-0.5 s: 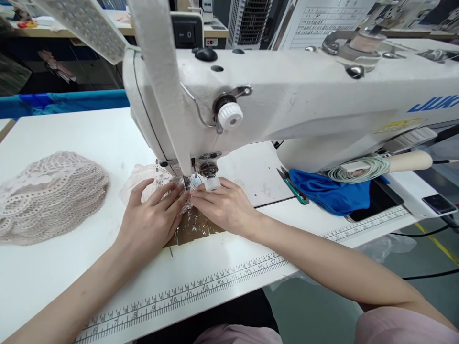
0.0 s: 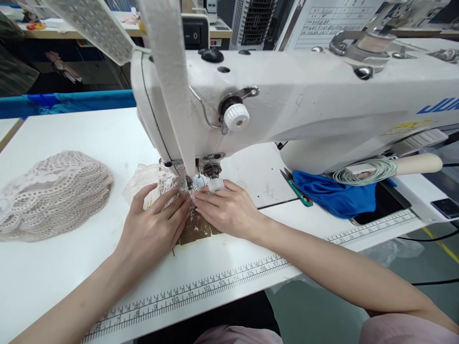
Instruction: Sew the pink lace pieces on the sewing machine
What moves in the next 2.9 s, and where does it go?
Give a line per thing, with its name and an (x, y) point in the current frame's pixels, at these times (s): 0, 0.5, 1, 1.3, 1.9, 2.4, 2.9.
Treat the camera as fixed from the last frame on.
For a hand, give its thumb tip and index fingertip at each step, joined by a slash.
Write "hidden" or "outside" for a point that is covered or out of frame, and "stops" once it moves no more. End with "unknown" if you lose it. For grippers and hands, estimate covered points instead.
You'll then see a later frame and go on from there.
pink lace piece: (161, 183) (157, 182) (158, 181) (159, 181) (157, 173) (145, 200) (79, 293)
left hand: (185, 211)/(194, 200) (182, 206)/(192, 196) (187, 212)/(191, 204) (185, 210)/(191, 201) (182, 200)/(189, 188) (155, 210)/(153, 218) (79, 252)/(89, 256)
right hand: (201, 202)/(194, 202) (205, 196)/(193, 195) (211, 197)/(194, 199) (209, 194)/(193, 194) (213, 193)/(195, 193) (198, 211)/(181, 199) (101, 238)/(102, 257)

